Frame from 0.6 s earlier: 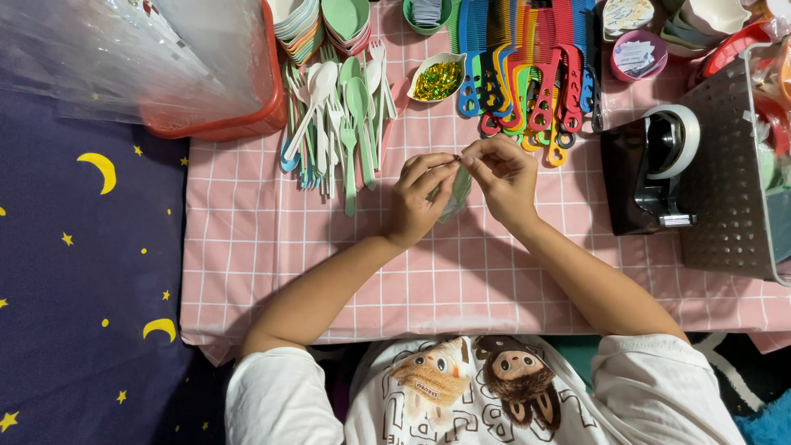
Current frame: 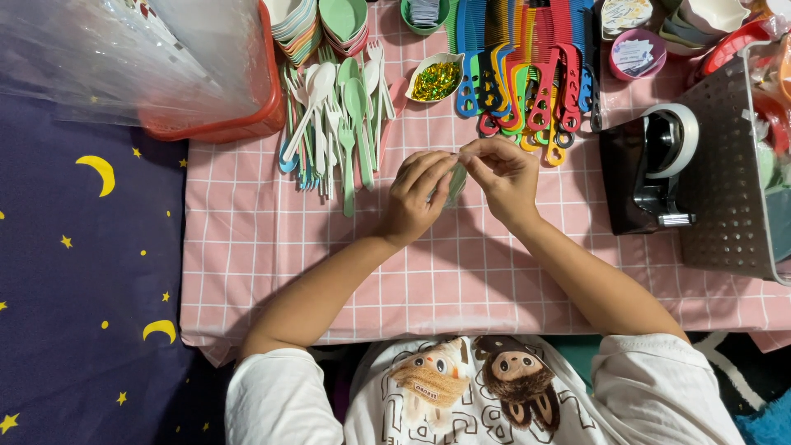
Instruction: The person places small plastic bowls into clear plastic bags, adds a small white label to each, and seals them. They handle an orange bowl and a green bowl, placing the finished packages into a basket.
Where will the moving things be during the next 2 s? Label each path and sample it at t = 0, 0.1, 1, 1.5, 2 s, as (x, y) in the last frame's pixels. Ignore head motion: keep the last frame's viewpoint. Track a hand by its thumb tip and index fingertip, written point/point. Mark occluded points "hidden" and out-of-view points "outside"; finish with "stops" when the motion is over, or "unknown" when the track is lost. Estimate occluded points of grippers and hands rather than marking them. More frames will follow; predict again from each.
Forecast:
right hand: (460, 155)/(464, 150) (460, 154)/(464, 148) (459, 171)/(465, 167) (458, 173)/(463, 170) (458, 166)/(462, 163)

